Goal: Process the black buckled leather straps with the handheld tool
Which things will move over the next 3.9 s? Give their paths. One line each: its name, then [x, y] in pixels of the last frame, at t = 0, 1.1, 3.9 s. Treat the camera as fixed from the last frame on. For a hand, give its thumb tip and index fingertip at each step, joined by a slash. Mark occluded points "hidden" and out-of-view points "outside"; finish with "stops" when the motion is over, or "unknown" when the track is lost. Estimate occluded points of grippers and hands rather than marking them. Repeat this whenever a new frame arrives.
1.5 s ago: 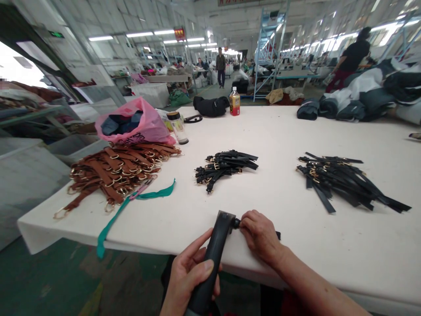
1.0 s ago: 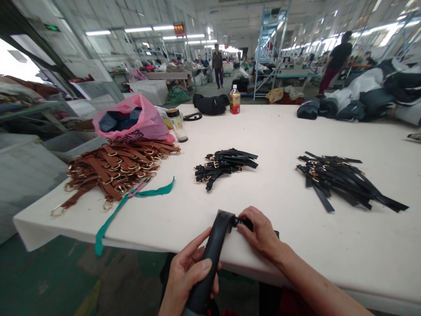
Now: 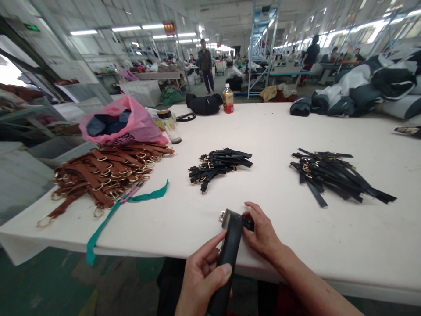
black electric trimmer: [225, 262] [219, 255] [207, 283]
black buckled leather strap: [246, 222] [246, 224] [246, 237]
left hand: [231, 263]/[227, 231] [223, 250]/[219, 224] [205, 296]/[204, 257]
right hand: [246, 228]/[242, 216] [246, 228]/[242, 218] [236, 234]/[236, 237]

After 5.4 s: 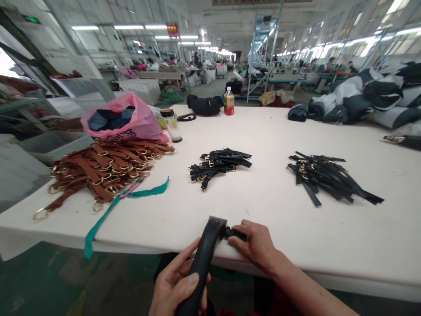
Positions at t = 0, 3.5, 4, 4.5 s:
black buckled leather strap: hidden [227, 231] [236, 238] [238, 238]
right hand: [232, 237]/[235, 240] [225, 236]/[220, 232] [229, 241]/[223, 234] [238, 243]/[230, 234]

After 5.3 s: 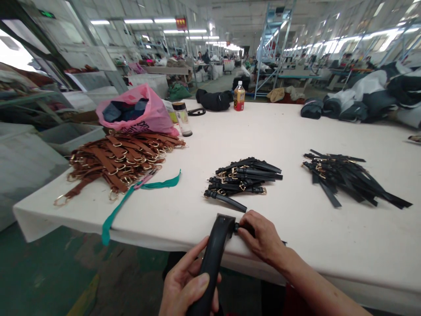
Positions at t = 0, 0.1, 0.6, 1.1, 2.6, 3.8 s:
black electric trimmer: [212, 263] [212, 264] [213, 271] [208, 278] [213, 272] [203, 282]
left hand: [207, 270]/[208, 238] [208, 271]/[209, 238] [212, 277]/[212, 241] [208, 278]/[208, 242] [215, 268]/[210, 236] [202, 286]/[200, 246]
right hand: [242, 229]/[241, 230] [242, 231]/[240, 232] [241, 228]/[243, 232] [238, 216]/[241, 225] [251, 239]/[247, 232] [250, 238]/[246, 232]

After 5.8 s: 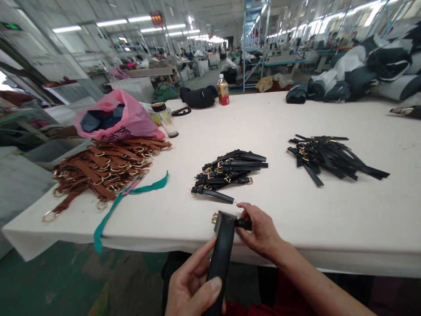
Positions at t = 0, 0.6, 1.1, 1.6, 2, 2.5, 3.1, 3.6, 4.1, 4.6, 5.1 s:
black electric trimmer: [219, 261] [201, 259] [207, 257] [195, 266] [189, 268] [189, 267] [176, 267] [185, 265] [194, 263] [202, 261] [201, 260]
black buckled leather strap: [241, 224] [241, 223] [241, 225] [243, 225] [237, 222] [236, 222] [290, 165] [291, 172] stops
black buckled leather strap: [213, 194] [213, 194] [213, 194] [213, 194] [213, 194] [213, 194] [213, 194] [209, 193] [244, 220] [248, 220] [248, 221]
left hand: [221, 274]/[218, 239] [196, 268]/[196, 235] [208, 252]/[207, 224] [195, 269]/[196, 235] [187, 266]/[190, 235] [185, 268]/[189, 237] [163, 288]/[174, 245] unknown
right hand: [243, 228]/[237, 206] [243, 229]/[238, 208] [242, 229]/[238, 211] [245, 229]/[242, 224] [237, 226]/[236, 221] [232, 224]/[229, 218] [284, 170]/[287, 161] [211, 201]/[209, 193] [254, 225]/[246, 221] [234, 222]/[234, 220] [240, 224]/[237, 221]

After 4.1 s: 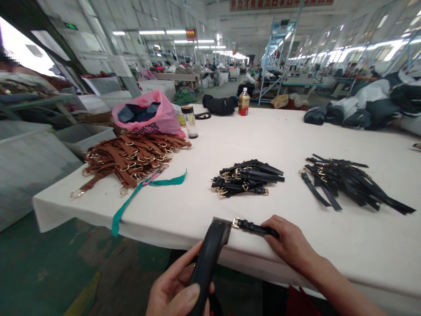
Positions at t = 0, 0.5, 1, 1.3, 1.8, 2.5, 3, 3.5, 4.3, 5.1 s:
black electric trimmer: [216, 260] [223, 260] [223, 260] [223, 259] [222, 259] [222, 261] [224, 264] [225, 257] [219, 253] [227, 261]
black buckled leather strap: [258, 229] [262, 230] [262, 231] [263, 232] [264, 233] [265, 233] [265, 235] [265, 232] stops
right hand: [270, 236]/[262, 231] [250, 229]/[249, 227] [255, 232]/[253, 229] [258, 234]/[253, 229] [258, 235]/[253, 227] [250, 220]/[251, 225] [246, 213]/[247, 216] [253, 221]/[254, 218] [260, 234]/[259, 230] [259, 234]/[258, 229]

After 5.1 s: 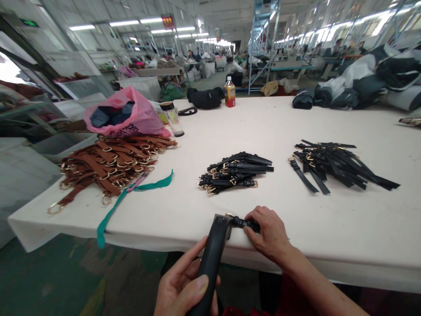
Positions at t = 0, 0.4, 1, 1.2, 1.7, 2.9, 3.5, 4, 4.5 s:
black electric trimmer: [210, 263] [209, 260] [206, 262] [208, 261] [198, 265] [230, 263] [226, 266] [216, 264] [200, 268]
left hand: [207, 271]/[206, 237] [209, 257]/[208, 229] [204, 266]/[205, 234] [210, 260]/[208, 230] [194, 276]/[192, 237] [233, 277]/[228, 240] [228, 285]/[223, 247] [219, 266]/[215, 233] [196, 277]/[195, 244]

